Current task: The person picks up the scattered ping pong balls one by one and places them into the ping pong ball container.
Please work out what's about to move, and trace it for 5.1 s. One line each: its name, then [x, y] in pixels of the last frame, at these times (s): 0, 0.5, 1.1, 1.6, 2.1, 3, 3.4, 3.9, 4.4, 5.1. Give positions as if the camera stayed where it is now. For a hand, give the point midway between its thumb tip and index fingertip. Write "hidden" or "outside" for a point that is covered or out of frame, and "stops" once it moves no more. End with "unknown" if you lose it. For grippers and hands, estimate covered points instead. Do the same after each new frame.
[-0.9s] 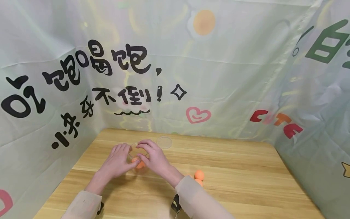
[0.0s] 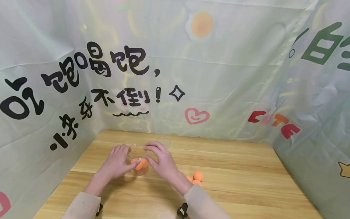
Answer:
orange ping pong ball: [188, 179] [188, 179] [188, 179] [188, 179] [188, 179] [187, 180] [188, 180] [187, 177] [186, 173] [183, 169]
right hand: [147, 153] [157, 155] [171, 162] [177, 168] [180, 174] [185, 181] [186, 182] [185, 178] [184, 175] [183, 171]

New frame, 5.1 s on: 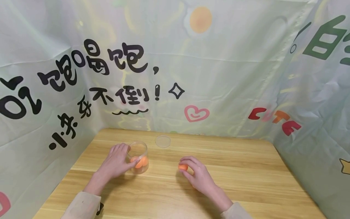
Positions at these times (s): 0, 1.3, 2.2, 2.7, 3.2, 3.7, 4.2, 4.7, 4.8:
orange ping pong ball: [183, 167] [177, 163] [171, 159] [167, 158] [162, 156] [157, 155] [151, 152] [143, 147] [142, 147]
right hand: [182, 169] [177, 164] [170, 161] [166, 159] [161, 157] [155, 156] [148, 153] [142, 147] [140, 147]

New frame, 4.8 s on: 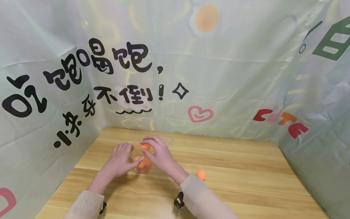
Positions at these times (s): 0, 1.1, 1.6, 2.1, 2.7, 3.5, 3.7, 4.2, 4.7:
orange ping pong ball: [145, 147] [143, 152] stops
right hand: [144, 147] [141, 151] [145, 151] [154, 153] [168, 161] [181, 168] [183, 170] [187, 174] [191, 176]

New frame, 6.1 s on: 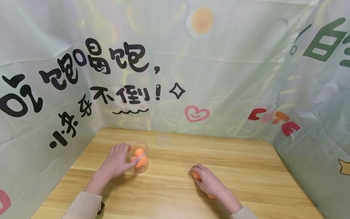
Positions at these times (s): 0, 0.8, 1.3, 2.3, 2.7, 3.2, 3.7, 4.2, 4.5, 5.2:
orange ping pong ball: [196, 175] [195, 169] [192, 165] [179, 160] [172, 157] [166, 154] [160, 151] [155, 148] [153, 147] [146, 146]
right hand: [195, 177] [193, 170] [190, 166] [176, 161] [169, 159] [162, 156] [156, 153] [152, 149] [150, 148] [142, 146]

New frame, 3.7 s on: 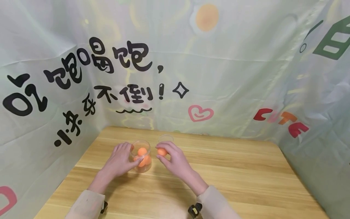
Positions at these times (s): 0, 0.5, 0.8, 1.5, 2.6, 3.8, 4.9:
orange ping pong ball: [162, 151] [158, 148] [156, 146] [149, 145] [144, 149] [146, 153] [146, 153]
right hand: [159, 153] [155, 149] [152, 148] [145, 146] [141, 149] [149, 151] [178, 159]

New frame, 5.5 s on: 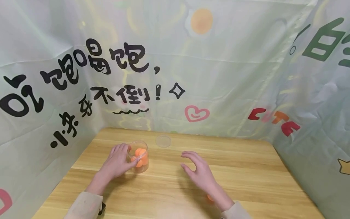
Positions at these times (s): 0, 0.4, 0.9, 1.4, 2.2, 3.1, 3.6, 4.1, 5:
orange ping pong ball: [212, 197] [212, 197] [212, 197] [212, 197] [214, 193] [211, 187] [209, 184] [209, 182] [186, 155]
right hand: [184, 162] [191, 167] [197, 174] [204, 180] [211, 191] [210, 188] [208, 185] [207, 183] [184, 156]

